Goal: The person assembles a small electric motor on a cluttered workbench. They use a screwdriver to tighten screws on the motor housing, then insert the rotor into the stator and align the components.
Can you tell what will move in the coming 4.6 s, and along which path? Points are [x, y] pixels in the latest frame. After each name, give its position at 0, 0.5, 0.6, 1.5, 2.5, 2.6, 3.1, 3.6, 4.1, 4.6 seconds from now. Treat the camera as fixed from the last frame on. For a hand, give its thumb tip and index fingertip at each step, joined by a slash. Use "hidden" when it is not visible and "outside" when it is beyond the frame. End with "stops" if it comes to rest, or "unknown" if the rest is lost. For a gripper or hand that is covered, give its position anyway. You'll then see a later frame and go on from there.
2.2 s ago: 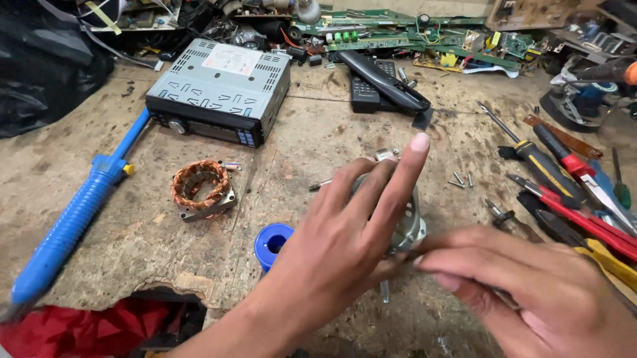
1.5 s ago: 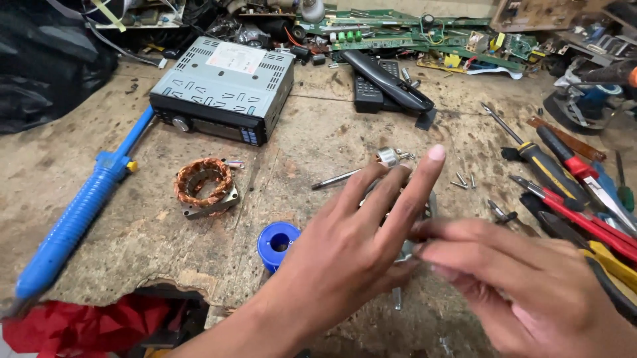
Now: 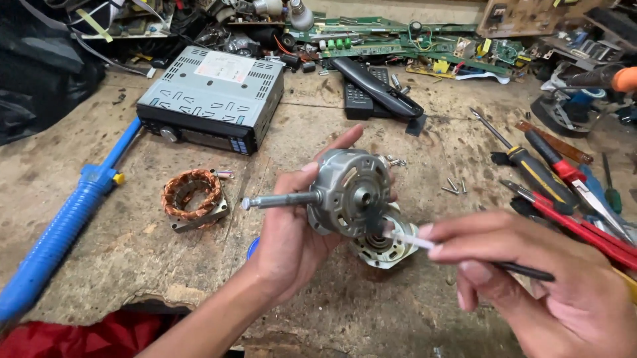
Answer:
small black-handled brush: [460, 253] [444, 258] [409, 291] [452, 259] [467, 243] [451, 282] [453, 279] [448, 284] [452, 294] [453, 287]
metal motor housing with side mounting rod: [350, 192] [353, 197] [352, 195] [344, 192] [393, 240] [389, 237] [388, 242] [383, 236] stops
left hand: [316, 164]/[359, 131] [319, 167]/[363, 140] [320, 168]/[361, 138] [311, 166]/[354, 133] [409, 289]/[420, 180] [399, 288]/[423, 186] [399, 295]/[421, 184] [379, 254]/[416, 182] [371, 240]/[424, 188] [392, 294]/[417, 181]
right hand: [465, 265]/[431, 263] [445, 285]/[411, 263] [430, 313]/[396, 303] [471, 271]/[433, 266] [462, 251]/[450, 240] [435, 288]/[429, 283] [441, 285]/[436, 276] [425, 292]/[423, 282] [432, 302]/[426, 286] [436, 290]/[430, 283]

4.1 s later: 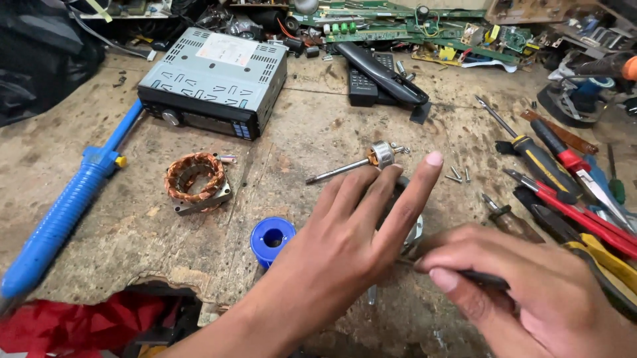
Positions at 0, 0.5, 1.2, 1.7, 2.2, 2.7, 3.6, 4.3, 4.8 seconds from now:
small black-handled brush: [456, 272] [457, 265] [455, 273] [459, 258] [490, 215] [455, 245] [452, 255] [449, 251] [459, 231]
metal motor housing with side mounting rod: [388, 219] [389, 216] [387, 217] [388, 218] [324, 180] [299, 197] stops
round metal motor end cap: [385, 220] [385, 220] [385, 220] [385, 220] [385, 220] [385, 220] [409, 233] stops
left hand: [374, 222]/[430, 165] [394, 276]/[423, 158] [395, 284]/[418, 159] [395, 277]/[422, 160] [343, 214]/[328, 106] [399, 300]/[373, 169] [388, 250]/[420, 187] [397, 238]/[420, 181] [383, 265]/[419, 178]
right hand: [435, 280]/[430, 265] [440, 268]/[434, 262] [438, 289]/[427, 270] [438, 270]/[433, 247] [499, 211]/[474, 211] [459, 246]/[446, 253] [438, 264]/[427, 257] [436, 259]/[419, 250] [459, 236]/[450, 228]

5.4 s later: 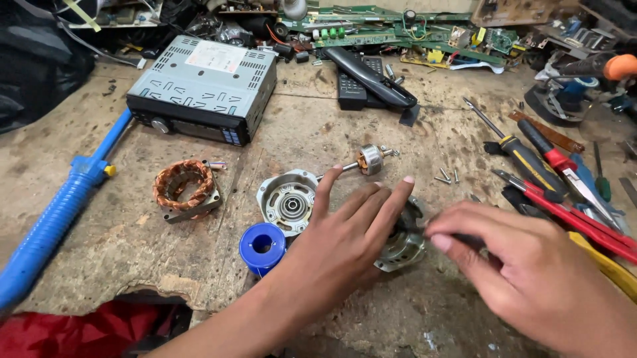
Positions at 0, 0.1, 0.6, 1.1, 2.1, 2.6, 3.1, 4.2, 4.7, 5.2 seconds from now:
small black-handled brush: [446, 237] [448, 253] [453, 250] [454, 258] [456, 246] stops
round metal motor end cap: [398, 236] [396, 235] [400, 238] [399, 235] [374, 232] [374, 232] [375, 217] [377, 197] [384, 189] [385, 202]
rotor with long steel shaft: [363, 162] [363, 162] [363, 162] [363, 162] [362, 163] [405, 134] [422, 194] [422, 207] [428, 202] [428, 219]
left hand: [373, 276]/[407, 183] [375, 272]/[405, 181] [368, 240]/[414, 187] [376, 287]/[411, 185] [362, 263]/[321, 167] [382, 285]/[349, 194] [386, 259]/[370, 171] [373, 222]/[427, 208] [367, 209]/[449, 218] [364, 169]/[404, 150]
right hand: [440, 247]/[431, 237] [432, 260]/[411, 263] [456, 255]/[433, 256] [436, 263]/[428, 265] [398, 182]/[365, 159] [392, 155]/[407, 121] [407, 215]/[406, 175] [413, 241]/[430, 187] [411, 227]/[432, 190] [413, 254]/[433, 190]

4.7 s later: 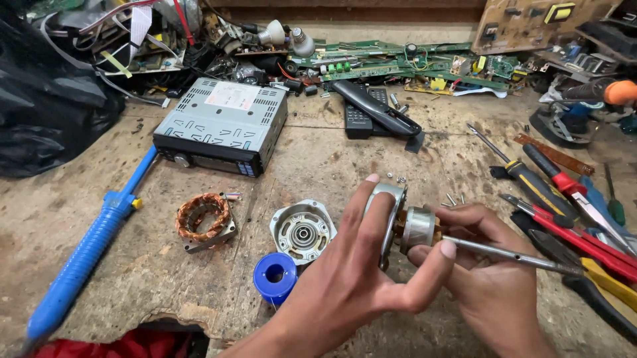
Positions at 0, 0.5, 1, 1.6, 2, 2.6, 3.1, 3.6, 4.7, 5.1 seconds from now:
round metal motor end cap: [385, 224] [385, 238] [395, 231] [309, 203] [208, 210] [128, 212] [61, 233] [166, 220] [317, 212] [348, 226]
rotor with long steel shaft: [432, 232] [433, 247] [427, 248] [335, 198] [228, 206] [131, 207] [52, 231] [171, 217] [344, 217] [359, 233]
stator with copper windings: [205, 222] [205, 222] [205, 222] [205, 222] [205, 222] [205, 222] [209, 216] [457, 215] [478, 228] [434, 238]
left hand: [370, 241]/[444, 254] [362, 212]/[403, 187] [389, 209]/[417, 193] [274, 165]/[322, 160] [167, 180]/[213, 164] [72, 185]/[127, 163] outside/[55, 187] [115, 194]/[172, 170] [302, 186]/[331, 171] [328, 203]/[361, 185]
right hand: [415, 257]/[435, 220] [416, 285]/[433, 223] [408, 281]/[433, 238] [392, 267]/[400, 205] [327, 234]/[338, 242] [252, 251]/[264, 213] [192, 265]/[179, 199] [447, 275]/[468, 167] [480, 277]/[507, 172] [418, 290]/[445, 194]

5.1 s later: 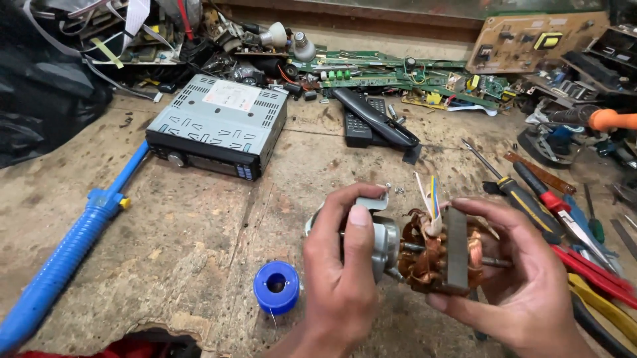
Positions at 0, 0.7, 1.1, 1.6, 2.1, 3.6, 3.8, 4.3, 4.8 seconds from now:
round metal motor end cap: [372, 237] [394, 251] [400, 255] [398, 259] [396, 263] [407, 267] [392, 252] [309, 211] [363, 239]
rotor with long steel shaft: [398, 247] [426, 259] [501, 277] [494, 282] [491, 285] [491, 292] [415, 263] [341, 213] [392, 248]
stator with copper windings: [445, 251] [450, 263] [455, 267] [455, 265] [453, 271] [454, 273] [445, 264] [503, 227] [432, 264]
left hand: [358, 213]/[385, 196] [382, 234]/[401, 207] [384, 241]/[409, 214] [392, 246]/[408, 218] [386, 250]/[407, 222] [402, 251]/[416, 228] [388, 228]/[401, 212] [297, 190]/[315, 172] [357, 215]/[377, 201]
right hand: [431, 303]/[458, 207] [432, 321]/[469, 215] [432, 325]/[469, 216] [438, 320]/[460, 214] [446, 315]/[449, 217] [441, 326]/[448, 226] [435, 308]/[445, 219] [503, 238]/[505, 193] [451, 295]/[461, 200]

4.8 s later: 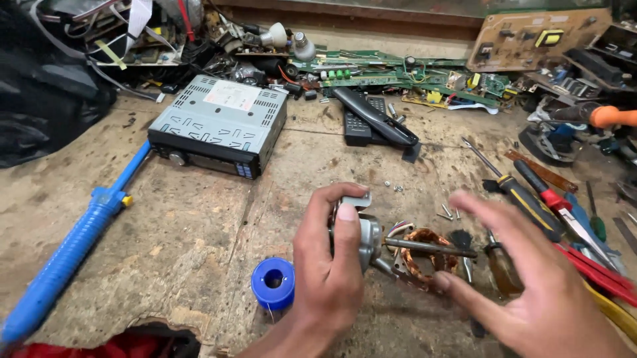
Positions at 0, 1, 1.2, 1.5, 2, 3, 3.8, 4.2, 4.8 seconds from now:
round metal motor end cap: [352, 233] [351, 236] [365, 247] [392, 268] [432, 297] [400, 258] [428, 271] [433, 283] [431, 285]
rotor with long steel shaft: [380, 242] [480, 259] [477, 257] [493, 271] [495, 284] [471, 278] [496, 300] [493, 309] [477, 315]
stator with copper windings: [423, 259] [438, 257] [450, 258] [465, 265] [469, 269] [473, 278] [455, 279] [450, 287] [442, 294]
left hand: [346, 209]/[367, 196] [358, 212]/[372, 217] [376, 227]/[382, 237] [413, 249]/[409, 263] [457, 281]/[454, 284] [392, 222]/[417, 218] [417, 259]/[439, 234] [437, 274]/[444, 233] [438, 284]/[442, 246]
right hand: [441, 289]/[452, 195] [531, 263]/[510, 245] [516, 260]/[502, 246] [523, 283]/[510, 261] [514, 297]/[500, 291] [453, 314]/[468, 250] [425, 324]/[446, 234] [424, 337]/[440, 245] [420, 343]/[418, 255]

